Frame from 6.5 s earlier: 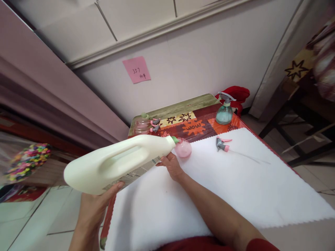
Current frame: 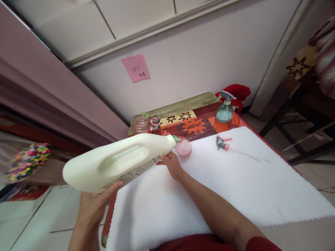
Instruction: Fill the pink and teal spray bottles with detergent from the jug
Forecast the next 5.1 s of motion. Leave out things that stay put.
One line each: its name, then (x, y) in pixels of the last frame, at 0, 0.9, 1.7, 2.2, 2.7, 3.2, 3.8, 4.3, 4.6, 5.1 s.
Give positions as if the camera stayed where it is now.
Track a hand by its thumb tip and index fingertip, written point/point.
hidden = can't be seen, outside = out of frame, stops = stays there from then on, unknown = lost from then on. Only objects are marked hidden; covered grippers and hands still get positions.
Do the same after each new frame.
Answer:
white detergent jug with green spout: (121, 163) (122, 163) (124, 162) (135, 164) (128, 158) (125, 162) stops
pink spray bottle body: (184, 148) (184, 148) (184, 148) (184, 148) (184, 148) (184, 148) (184, 148) (185, 146) (183, 158) (180, 163)
grey and pink spray head with tube: (222, 143) (222, 143) (222, 143) (222, 143) (222, 143) (222, 143) (222, 142) (227, 134) (253, 98) (230, 107)
left hand: (122, 177)/(111, 163) (122, 178)/(114, 165) (125, 176)/(113, 162) (127, 187)/(124, 175) (127, 193)/(128, 187) (149, 208)/(147, 196) (188, 163)/(173, 151) (189, 151)/(179, 145) (189, 170)/(176, 154) (172, 169)/(179, 158)
right hand: (159, 156)/(158, 151) (159, 156)/(159, 151) (159, 156)/(160, 150) (149, 170)/(152, 151) (118, 177)/(126, 153) (124, 179)/(133, 149) (223, 149)/(224, 145) (227, 143)/(227, 140) (255, 113)/(246, 114) (220, 125)/(217, 118)

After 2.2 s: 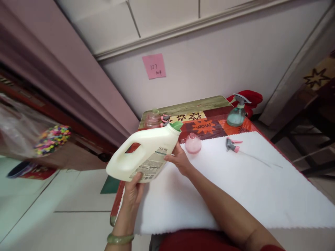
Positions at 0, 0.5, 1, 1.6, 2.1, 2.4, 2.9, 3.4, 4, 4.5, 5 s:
white detergent jug with green spout: (145, 153) (140, 147) (136, 151) stops
pink spray bottle body: (193, 144) (193, 144) (193, 144) (193, 144) (194, 143) (194, 152) (190, 157) (190, 158) (189, 161) (189, 163) (190, 164)
grey and pink spray head with tube: (232, 145) (232, 145) (232, 145) (230, 144) (237, 136) (273, 98) (251, 104) (225, 118) (199, 133) (202, 134) (201, 136)
left hand: (141, 170)/(137, 161) (140, 177)/(139, 173) (159, 192)/(156, 183) (197, 158)/(183, 145) (199, 147)/(189, 140) (200, 162)/(187, 148) (183, 160)/(189, 152) (179, 161)/(188, 151) (171, 163)/(194, 156) (171, 163)/(196, 160) (172, 161)/(198, 160)
right hand: (163, 157)/(166, 141) (135, 160)/(143, 141) (138, 164)/(147, 138) (232, 149)/(233, 146) (237, 143)/(238, 141) (277, 109)/(266, 111) (244, 116)/(238, 112) (215, 133)/(214, 126) (196, 144)/(193, 139) (195, 145)/(192, 144) (195, 145)/(192, 147)

